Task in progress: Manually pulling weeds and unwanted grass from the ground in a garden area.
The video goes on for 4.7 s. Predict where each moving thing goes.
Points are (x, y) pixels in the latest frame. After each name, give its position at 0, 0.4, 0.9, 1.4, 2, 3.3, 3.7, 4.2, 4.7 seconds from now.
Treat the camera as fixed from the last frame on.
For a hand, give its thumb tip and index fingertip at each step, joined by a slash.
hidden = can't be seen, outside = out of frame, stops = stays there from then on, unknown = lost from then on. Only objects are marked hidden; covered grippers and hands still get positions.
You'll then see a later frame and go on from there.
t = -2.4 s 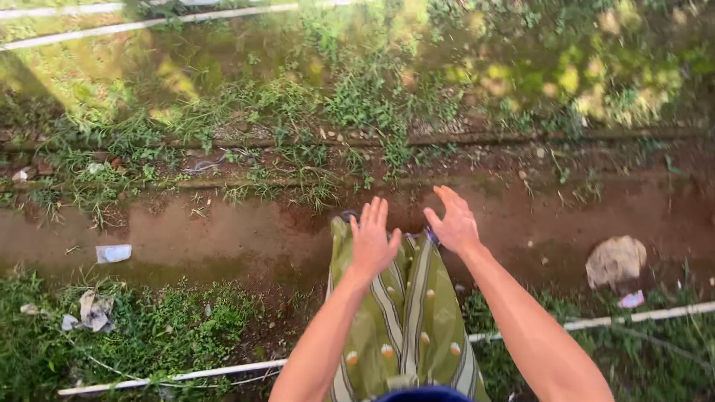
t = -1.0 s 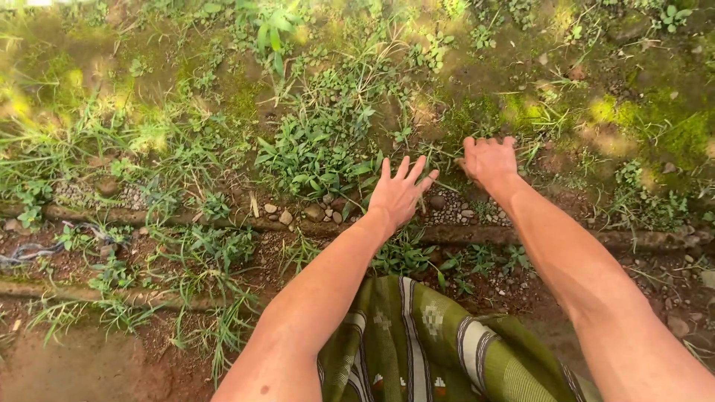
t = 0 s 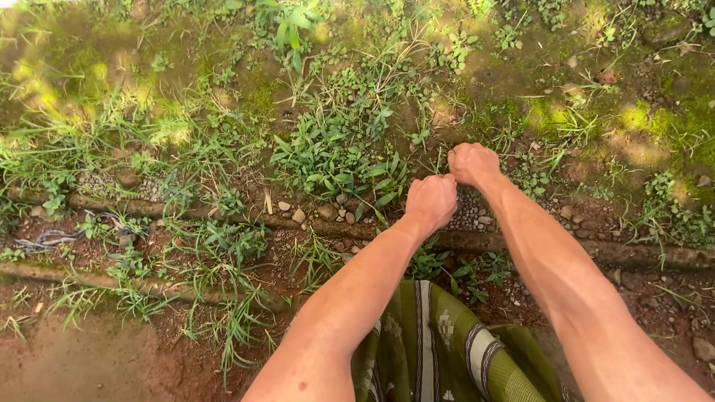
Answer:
small grass tuft with roots: (445, 164) (445, 164) (460, 180) (511, 176) hidden hidden hidden hidden hidden
broad-leaved weed sprig: (388, 179) (388, 179) (388, 179) (388, 179) (388, 179) (402, 187) (428, 188) (529, 173) (514, 185)
left hand: (452, 186)/(447, 193) (448, 190)/(442, 197) (451, 207)/(446, 194) (383, 217)/(385, 200) (381, 258)/(380, 242) (379, 195)/(382, 171) (381, 184)/(380, 178) (422, 178)/(415, 151) (415, 166)/(406, 164)
right hand: (449, 155)/(456, 165) (454, 153)/(460, 167) (470, 184)/(481, 203) (524, 182)/(532, 196) (408, 243)/(441, 229) (408, 184)/(415, 191) (430, 186)/(438, 198) (537, 179)/(560, 169) (499, 208)/(496, 197)

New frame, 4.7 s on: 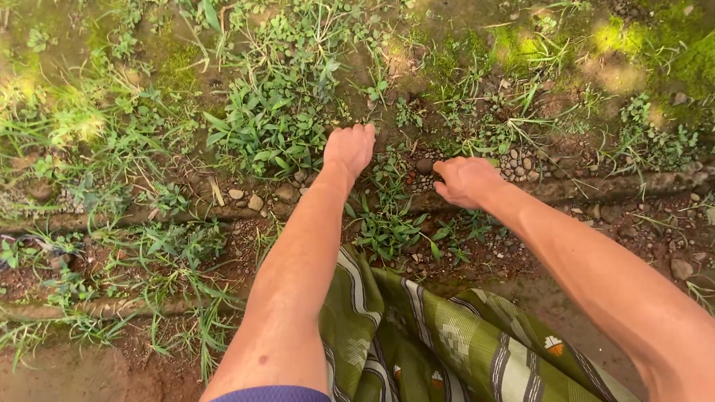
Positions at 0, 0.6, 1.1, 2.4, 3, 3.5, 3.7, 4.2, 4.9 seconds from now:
large leafy weed clump: (388, 228) (388, 228) (388, 228) (388, 228) (388, 228) (388, 228) (369, 220) (371, 213) (435, 169)
left hand: (370, 140)/(361, 139) (391, 147)/(387, 151) (475, 119)/(465, 86) (351, 178)/(353, 165) (332, 181)/(337, 171) (362, 222)/(361, 192) (356, 225)/(363, 202) (360, 215)/(372, 200) (367, 218)/(376, 194)
right hand: (469, 178)/(465, 164) (462, 180)/(460, 166) (406, 201)/(417, 186) (455, 144)/(454, 164) (370, 194)/(388, 193) (363, 220)/(389, 205) (377, 211)/(384, 198) (375, 214)/(383, 212) (444, 163)/(443, 189)

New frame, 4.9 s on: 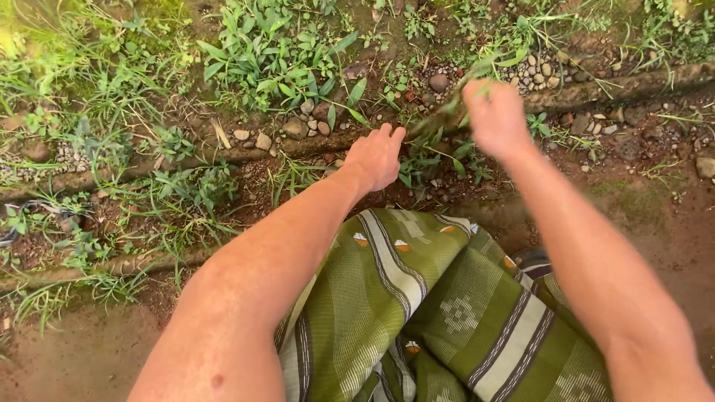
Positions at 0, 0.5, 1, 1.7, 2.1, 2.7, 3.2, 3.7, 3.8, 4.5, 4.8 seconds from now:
large leafy weed clump: (464, 95) (506, 41) (506, 41) (506, 41) (506, 41) (506, 41) (506, 41) hidden hidden hidden hidden
leafy weed with soil-covered roots: (419, 168) (419, 168) (401, 174) (403, 180) (398, 171) (436, 88) outside (588, 8) (591, 13) stops
left hand: (389, 163)/(395, 137) (406, 170)/(384, 159) (391, 170)/(387, 171) (397, 169)/(389, 172) (390, 170)/(387, 179) (431, 92)/(433, 105) (329, 88)/(323, 66) (255, 109)/(258, 60) (258, 94)/(262, 49) (235, 102)/(225, 46) (223, 95)/(210, 44)
right hand: (472, 89)/(472, 118) (409, 153)/(424, 134) (407, 150)/(410, 149) (398, 156)/(406, 156) (402, 154)/(407, 157) (448, 99)/(435, 80) (593, 12)/outside (373, 65)/(386, 25) (324, 63)/(329, 25) outside outside/(343, 5)

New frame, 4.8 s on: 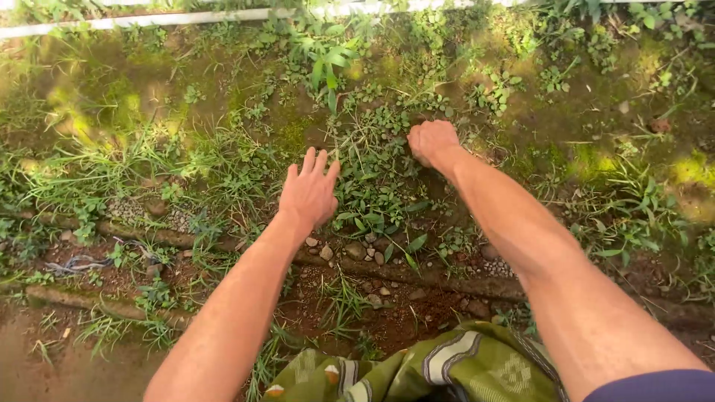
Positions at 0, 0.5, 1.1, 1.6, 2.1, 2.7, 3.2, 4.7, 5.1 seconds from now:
small round-leaved weed: (422, 132) (417, 128) (497, 164) hidden hidden hidden hidden hidden hidden
small green weed tuft: hidden hidden hidden (457, 166) (459, 153) (457, 165) (546, 150) hidden hidden
left hand: (330, 196)/(334, 162) (366, 196)/(374, 162) (364, 211)/(372, 182) (378, 199)/(395, 174) (410, 168)/(429, 148) (431, 147)/(416, 108) (389, 157)/(390, 119) (369, 121)/(363, 106) (365, 123)/(356, 113)
right hand: (419, 142)/(425, 148) (409, 138)/(420, 147) (500, 157)/(512, 173) (530, 168)/(541, 162) (462, 162)/(462, 146) (455, 157)/(464, 168) (557, 159)/(568, 166) (465, 168)/(466, 158) (477, 170)/(476, 160)

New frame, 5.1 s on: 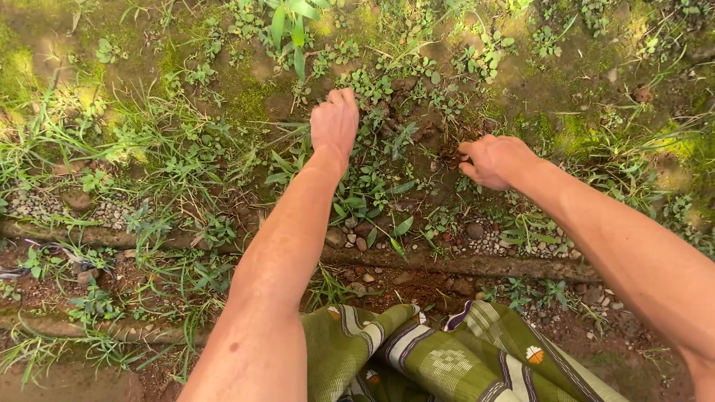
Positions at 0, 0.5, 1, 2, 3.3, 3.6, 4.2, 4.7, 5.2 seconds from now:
thin-bladed grass tuft: (324, 109) (322, 108) (349, 104) (411, 142) hidden hidden hidden hidden hidden
small blue-green weed: (400, 138) (400, 138) (400, 138) (400, 138) (400, 138) (399, 138) (398, 138) (398, 158) (409, 166)
left hand: (344, 110)/(333, 98) (342, 115)/(329, 118) (349, 114)/(347, 121) (409, 161)/(413, 170) (323, 179)/(313, 147) (326, 177)/(324, 143) (336, 169)/(328, 138) (332, 171)/(325, 145) (358, 137)/(377, 112)
right hand: (470, 162)/(466, 151) (472, 166)/(471, 156) (461, 170)/(459, 155) (431, 176)/(438, 180) (435, 160)/(423, 130) (370, 139)/(364, 125) (405, 138)/(411, 139) (402, 163)/(409, 158) (411, 169)/(425, 173)

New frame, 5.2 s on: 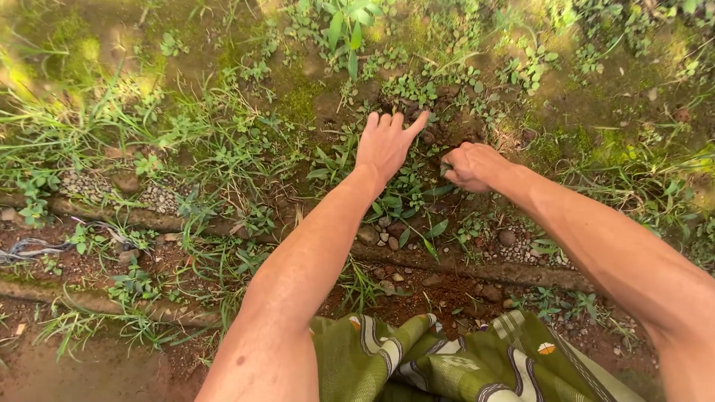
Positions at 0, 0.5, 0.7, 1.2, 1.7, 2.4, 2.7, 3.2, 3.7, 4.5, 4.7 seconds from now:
small blue-green weed: (445, 169) (436, 171) (444, 165) (562, 159) hidden hidden hidden hidden hidden hidden hidden
dense broad-leaved weed cluster: (385, 179) (385, 179) (385, 179) (385, 179) (385, 179) (385, 179) (361, 163) (357, 162) (351, 157) (367, 143) (367, 140)
left hand: (399, 136)/(419, 114) (411, 126)/(405, 123) (406, 125)/(403, 127) (414, 128)/(405, 137) (571, 173)/(546, 150) (366, 164)/(348, 137) (364, 155)/(355, 155) (368, 170)/(356, 165) (364, 166)/(354, 160) (363, 135)/(358, 135) (362, 141)/(358, 144)
right hand: (445, 172)/(458, 177) (440, 176)/(448, 179) (446, 165)/(460, 177) (573, 171)/(576, 167) (575, 108)/(588, 118) (401, 166)/(400, 145) (382, 163)/(369, 139) (383, 147)/(361, 129) (376, 133)/(386, 141) (384, 136)/(403, 124) (388, 123)/(397, 125)

